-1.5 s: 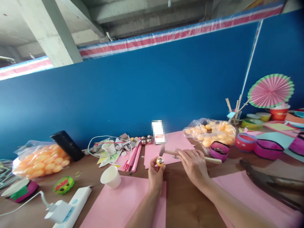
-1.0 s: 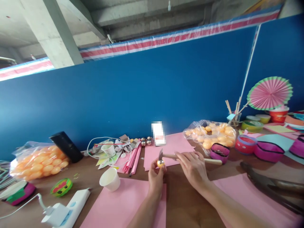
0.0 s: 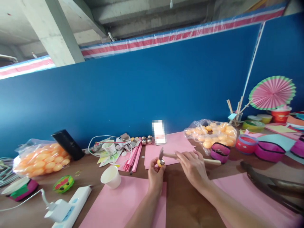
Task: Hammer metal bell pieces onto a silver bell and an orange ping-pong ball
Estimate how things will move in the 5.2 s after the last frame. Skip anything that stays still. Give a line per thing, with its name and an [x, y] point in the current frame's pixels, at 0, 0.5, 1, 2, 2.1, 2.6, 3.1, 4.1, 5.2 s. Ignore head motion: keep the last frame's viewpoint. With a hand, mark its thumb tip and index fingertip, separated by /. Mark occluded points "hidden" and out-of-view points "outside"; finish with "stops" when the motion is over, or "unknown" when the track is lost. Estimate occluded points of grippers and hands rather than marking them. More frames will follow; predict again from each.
small hammer with light wooden handle: [190, 158] [191, 157] [191, 159] [191, 158] [191, 157] [189, 160] [190, 159] [189, 159] [205, 160]
right hand: [180, 158]/[175, 151] [181, 157]/[177, 151] [181, 158]/[176, 150] [181, 157]/[177, 150] [182, 157]/[177, 150] [180, 158]/[175, 151] [181, 158]/[176, 151] [180, 158]/[175, 151] [197, 153]/[191, 150]

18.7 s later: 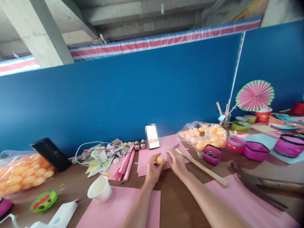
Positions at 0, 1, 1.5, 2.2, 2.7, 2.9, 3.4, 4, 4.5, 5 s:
orange ping-pong ball with metal studs: [159, 160] [158, 157] [156, 156] [157, 157] [157, 157] [157, 157] [157, 157] stops
left hand: [165, 162]/[162, 154] [160, 157]/[159, 152] [158, 157]/[156, 151] [161, 158]/[158, 153] [160, 158]/[159, 153] [158, 156]/[158, 153] [160, 158]/[157, 154] [159, 158]/[157, 152] stops
right hand: [169, 154]/[165, 152] [164, 159]/[160, 154] [174, 155]/[170, 154] [173, 155]/[171, 156] [173, 156]/[171, 155] [173, 155]/[171, 155] [168, 154]/[166, 155] [163, 156]/[162, 158] stops

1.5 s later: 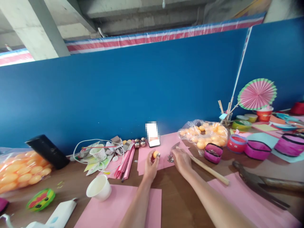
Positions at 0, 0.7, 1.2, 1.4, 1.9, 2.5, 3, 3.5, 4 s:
right hand: [175, 153]/[171, 152] [173, 153]/[172, 154] [173, 154]/[172, 153] [174, 154]/[172, 153] [170, 153]/[167, 153] [164, 154]/[163, 156] stops

